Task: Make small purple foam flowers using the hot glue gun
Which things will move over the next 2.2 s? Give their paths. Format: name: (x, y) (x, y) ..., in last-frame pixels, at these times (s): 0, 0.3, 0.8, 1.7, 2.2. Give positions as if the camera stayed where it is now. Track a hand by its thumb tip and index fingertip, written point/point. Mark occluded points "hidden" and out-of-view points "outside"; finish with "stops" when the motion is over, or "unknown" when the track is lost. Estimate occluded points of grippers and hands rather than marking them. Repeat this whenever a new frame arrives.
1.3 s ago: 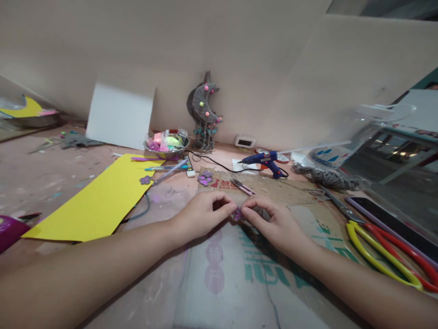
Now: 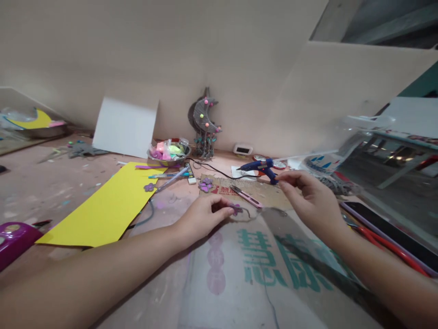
small purple foam flower: (236, 209) (235, 206) (233, 204) (228, 192) (230, 197)
left hand: (234, 210)/(234, 211) (233, 208)/(232, 208) (232, 205)/(229, 206) (231, 191)/(226, 194) (231, 197)/(227, 200)
right hand: (278, 185)/(274, 183) (269, 186)/(273, 187) (246, 208)/(243, 196) (242, 217)/(238, 219) unknown

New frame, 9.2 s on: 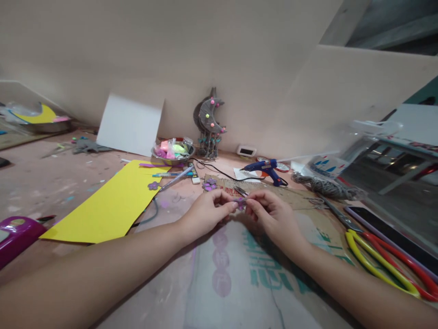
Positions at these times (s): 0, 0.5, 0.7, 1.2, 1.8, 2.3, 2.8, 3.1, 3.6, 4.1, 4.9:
left hand: (238, 204)/(234, 207) (238, 204)/(235, 205) (239, 208)/(238, 201) (241, 210)/(240, 205) (238, 208)/(242, 206) (238, 209)/(242, 206) (236, 208)/(239, 212) (238, 211)/(241, 214) (237, 209)/(247, 210) (238, 209)/(247, 209) (236, 209)/(244, 215)
right hand: (248, 200)/(248, 203) (242, 199)/(241, 204) (241, 200)/(241, 205) (242, 203)/(237, 206) (243, 204)/(238, 206) (243, 206)/(236, 203) (246, 203)/(245, 206) (245, 206)/(242, 208) stops

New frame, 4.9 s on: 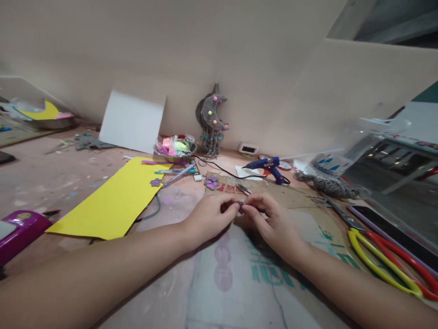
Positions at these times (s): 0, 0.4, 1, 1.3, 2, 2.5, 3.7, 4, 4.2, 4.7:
left hand: (238, 206)/(246, 212) (238, 205)/(244, 211) (240, 207)/(246, 213) (242, 204)/(246, 204) (239, 202)/(240, 207) (240, 200)/(242, 205) (237, 193)/(234, 202) (235, 194)/(238, 200) (237, 202)/(240, 206) (218, 187)/(220, 198)

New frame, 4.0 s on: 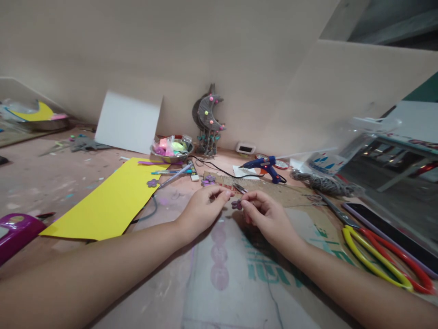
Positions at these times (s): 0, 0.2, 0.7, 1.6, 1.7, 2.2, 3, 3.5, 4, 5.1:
small purple foam flower: (237, 205) (238, 205) (236, 206) (235, 196) (231, 193) (233, 195) (236, 199) (234, 192) (246, 214) (235, 195)
pink thread snips: (241, 189) (241, 189) (241, 189) (241, 189) (241, 189) (241, 189) (256, 182) (285, 176) (262, 185) (257, 196)
left hand: (231, 193)/(234, 199) (233, 201)/(236, 205) (214, 186)/(216, 197) (231, 194)/(230, 200) (228, 192)/(228, 198) (229, 193)/(228, 198) (232, 197)/(231, 202) (228, 192)/(229, 195) (246, 205)/(240, 213) (231, 193)/(228, 200)
right hand: (241, 201)/(242, 204) (241, 202)/(241, 204) (241, 202)/(242, 205) (265, 183)/(270, 187) (272, 177)/(279, 184) (264, 182)/(265, 179) (259, 187)/(254, 188) (279, 173)/(274, 182) (261, 181)/(257, 183) (258, 201)/(250, 184)

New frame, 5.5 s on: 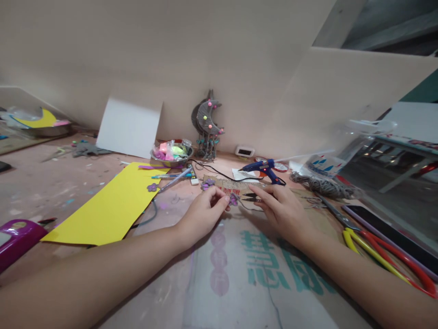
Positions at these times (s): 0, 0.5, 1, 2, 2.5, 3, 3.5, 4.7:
small purple foam flower: (233, 199) (235, 201) (237, 205) (231, 196) (239, 203) (241, 210) (242, 210) (254, 192)
pink thread snips: (256, 198) (253, 202) (251, 203) (253, 192) (246, 196) stops
left hand: (230, 196)/(227, 203) (230, 198)/(228, 205) (232, 202)/(230, 209) (227, 193)/(224, 200) (234, 201)/(231, 207) (238, 209)/(235, 214) (239, 210)/(239, 215) (228, 194)/(225, 208)
right hand: (256, 205)/(249, 188) (256, 206)/(245, 192) (254, 208)/(245, 194) (256, 198)/(249, 184) (250, 199)/(245, 201) (245, 206)/(243, 210) (243, 205)/(243, 209) (257, 191)/(259, 205)

